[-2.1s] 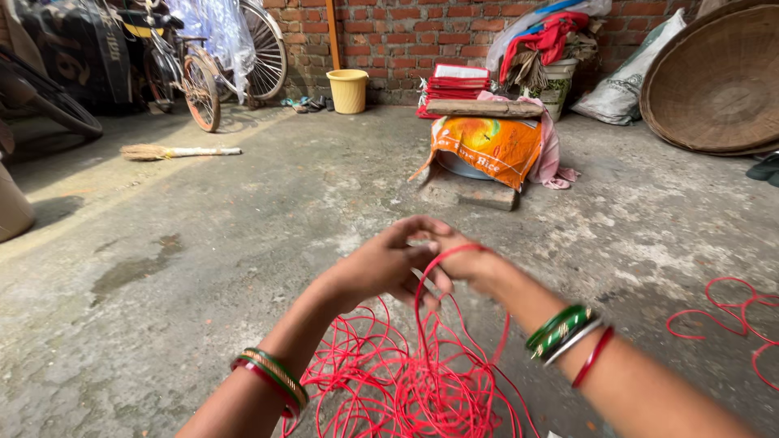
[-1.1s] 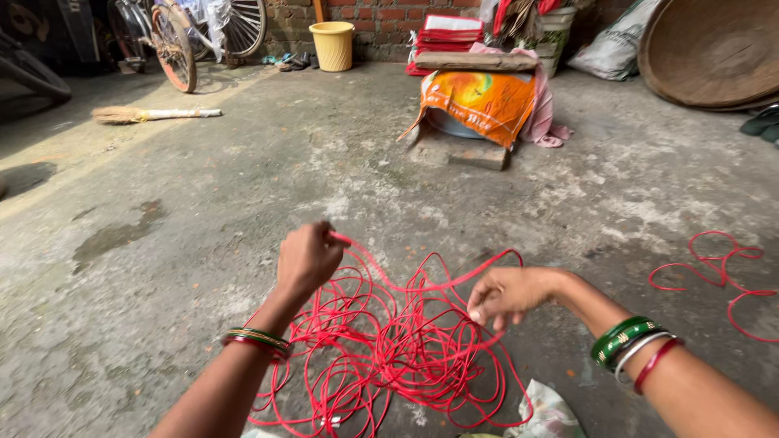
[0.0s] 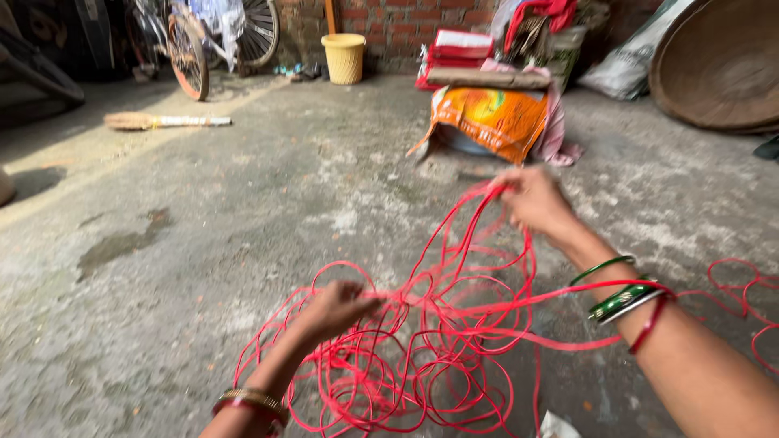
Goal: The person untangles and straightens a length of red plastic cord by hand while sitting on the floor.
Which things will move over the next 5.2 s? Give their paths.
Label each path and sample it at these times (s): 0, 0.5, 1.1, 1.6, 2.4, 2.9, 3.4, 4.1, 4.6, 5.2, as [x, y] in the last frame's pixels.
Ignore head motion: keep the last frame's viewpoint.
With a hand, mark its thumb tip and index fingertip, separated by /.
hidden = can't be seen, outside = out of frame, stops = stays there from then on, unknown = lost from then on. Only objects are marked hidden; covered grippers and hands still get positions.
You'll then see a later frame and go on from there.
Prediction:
tangled red plastic cord: [396, 335] [415, 314] [395, 324] [387, 335] [387, 335] [397, 334] [385, 340] [384, 357] [393, 352] [384, 341]
left hand: [381, 302]/[362, 314] [435, 228]/[411, 212] [383, 165]/[368, 176] [354, 166]/[356, 176] [363, 186]/[337, 146] [380, 223]/[393, 229] [383, 151]/[393, 164] [405, 340]/[395, 318] [350, 247]/[348, 254] [296, 293]/[293, 293]
right hand: [508, 197]/[492, 195] [442, 191]/[432, 181] [508, 263]/[470, 243] [489, 323]/[468, 330] [418, 292]/[414, 284] [486, 285]/[459, 253] [484, 286]/[468, 251] [400, 167]/[406, 194] [392, 327]/[405, 256] [437, 207]/[435, 220]

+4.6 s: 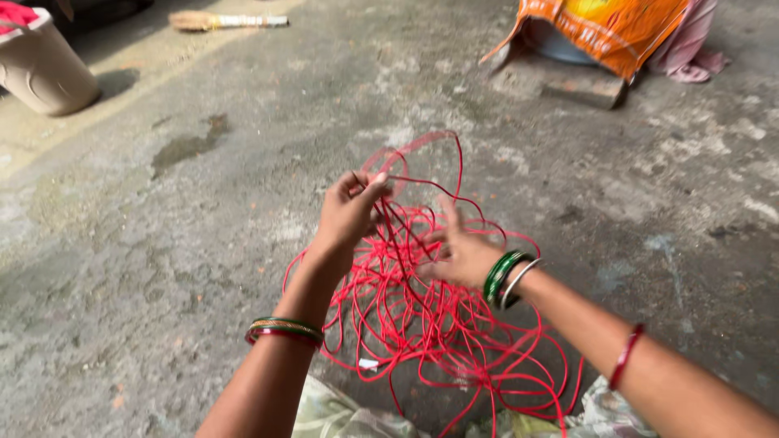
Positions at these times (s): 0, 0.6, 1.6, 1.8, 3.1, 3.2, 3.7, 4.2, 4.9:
tangled red plastic cord: [420, 298] [410, 287] [407, 299] [409, 282] [397, 292] [395, 290] [402, 292] [417, 299] [406, 311]
left hand: [382, 179]/[380, 187] [325, 223]/[322, 223] [415, 193]/[403, 175] [387, 274]/[353, 247] [508, 307]/[504, 295] [504, 316]/[501, 304] [391, 248]/[395, 227] [393, 213]/[380, 214] [421, 179]/[422, 166]
right hand: [423, 272]/[447, 195] [491, 137]/[486, 154] [430, 225]/[415, 231] [439, 237]/[440, 216] [507, 214]/[498, 203] [466, 220]/[457, 206] [460, 301]/[476, 302] [440, 276]/[435, 261] [425, 248]/[426, 238]

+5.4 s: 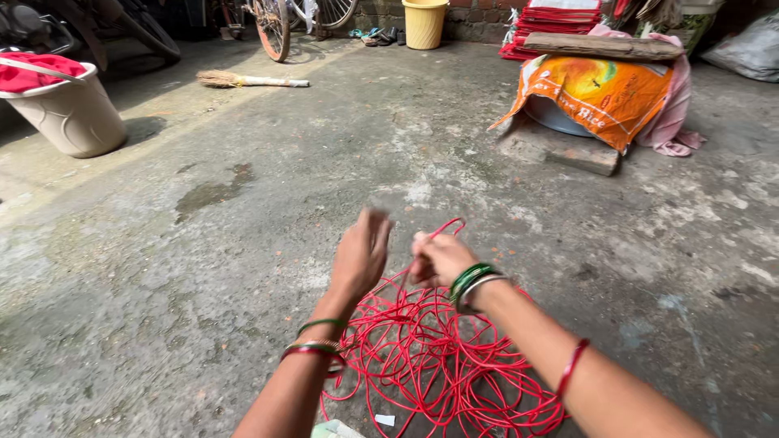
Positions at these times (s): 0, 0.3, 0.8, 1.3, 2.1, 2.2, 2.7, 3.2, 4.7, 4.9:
tangled red plastic cord: [432, 353] [450, 336] [471, 322] [472, 330] [470, 324] [476, 327] [490, 320] [482, 326] [483, 318] [482, 320]
left hand: [387, 226]/[382, 221] [402, 310]/[391, 307] [475, 195]/[468, 197] [475, 206]/[454, 204] [399, 193]/[392, 175] [469, 167]/[453, 163] [510, 201]/[496, 188] [523, 155]/[540, 174] [503, 198]/[494, 213] [508, 210]/[493, 239]
right hand: [421, 236]/[418, 255] [487, 197]/[480, 217] [500, 214]/[491, 193] [636, 138]/[646, 119] [532, 189]/[540, 211] [531, 161]/[541, 186] [615, 135]/[621, 157] [498, 219]/[499, 201] [729, 221]/[707, 214] [706, 224]/[694, 228]

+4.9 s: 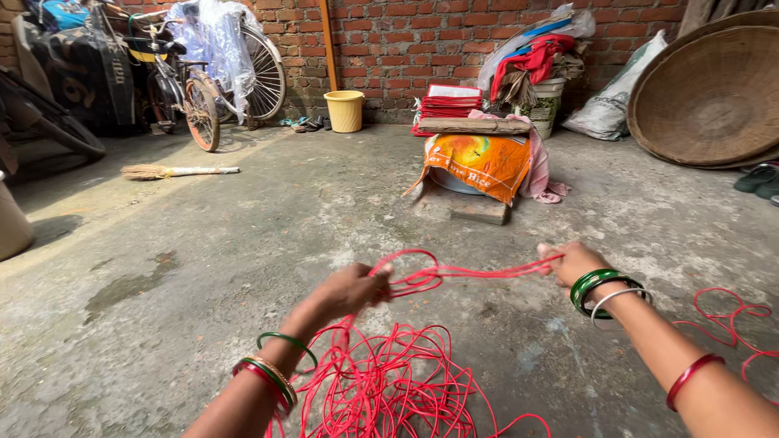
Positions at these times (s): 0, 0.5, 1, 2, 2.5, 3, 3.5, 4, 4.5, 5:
tangled red plastic cord: [387, 371] [378, 373] [365, 383] [381, 367] [379, 366] [386, 368] [391, 364] [387, 364] [374, 366] [380, 376]
left hand: [390, 269]/[385, 295] [420, 219]/[416, 199] [471, 158]/[466, 195] [425, 252]/[429, 269] [382, 212]/[394, 203] [360, 342]/[356, 301] [440, 322]/[449, 273] [440, 231]/[442, 238] [361, 240]/[356, 239] [352, 320]/[352, 257]
right hand: [542, 259]/[538, 263] [440, 262]/[435, 250] [367, 350]/[360, 334] [467, 268]/[469, 269] [414, 308]/[406, 322] [498, 216]/[496, 240] [516, 156]/[486, 171] [507, 220]/[493, 233] [516, 229]/[505, 243] [538, 135]/[519, 152]

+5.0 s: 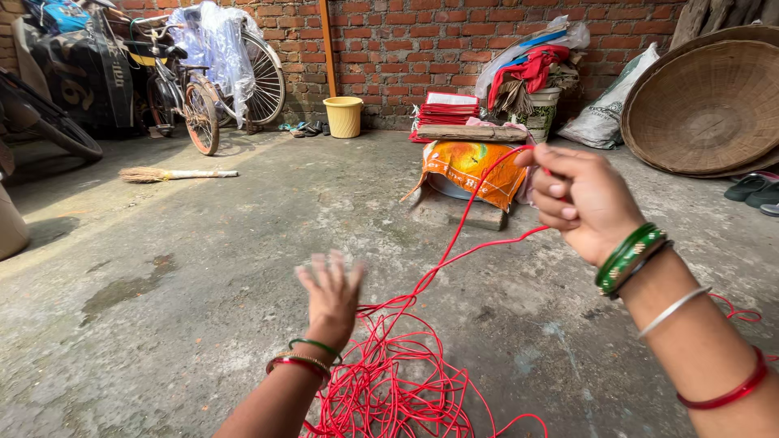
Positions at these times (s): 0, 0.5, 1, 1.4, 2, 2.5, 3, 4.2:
tangled red plastic cord: [389, 380] [391, 369] [397, 354] [398, 352] [400, 354] [422, 366] [419, 367] [412, 366]
left hand: [359, 326]/[360, 264] [439, 262]/[407, 270] [432, 257]/[441, 256] [455, 235]/[450, 206] [412, 228]/[426, 204] [467, 296]/[459, 273] [484, 333]/[482, 325] [425, 242]/[440, 260]
right hand: [545, 148]/[526, 164] [522, 260]/[527, 249] [548, 184]/[550, 196] [543, 217]/[535, 207] [515, 214]/[527, 235] [542, 179]/[542, 197] [543, 161]/[546, 179] [551, 202]/[533, 215]

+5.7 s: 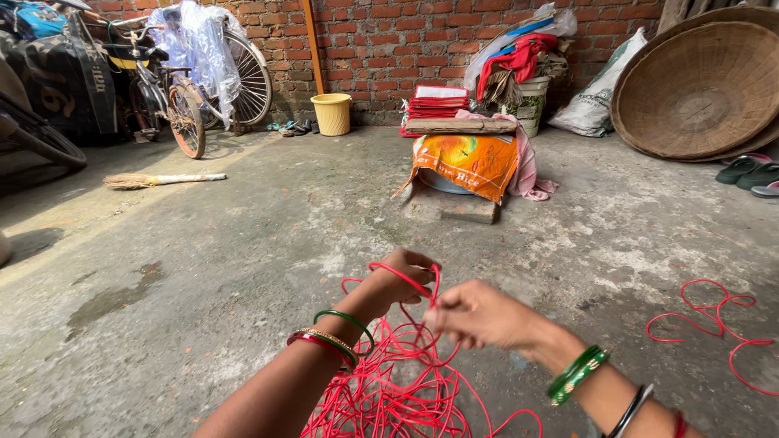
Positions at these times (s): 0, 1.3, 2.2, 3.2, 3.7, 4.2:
tangled red plastic cord: [389, 380] [372, 402] [375, 395] [371, 386] [388, 393] [374, 396]
left hand: [429, 274]/[437, 274] [393, 293]/[386, 296] [372, 322]/[374, 326] [415, 228]/[435, 254] [412, 273]/[421, 284] [421, 288]/[418, 283]
right hand: [426, 318]/[435, 331] [392, 381]/[396, 363] [475, 258]/[475, 263] [435, 352]/[437, 360] [432, 281]/[420, 269] [424, 281]/[431, 274]

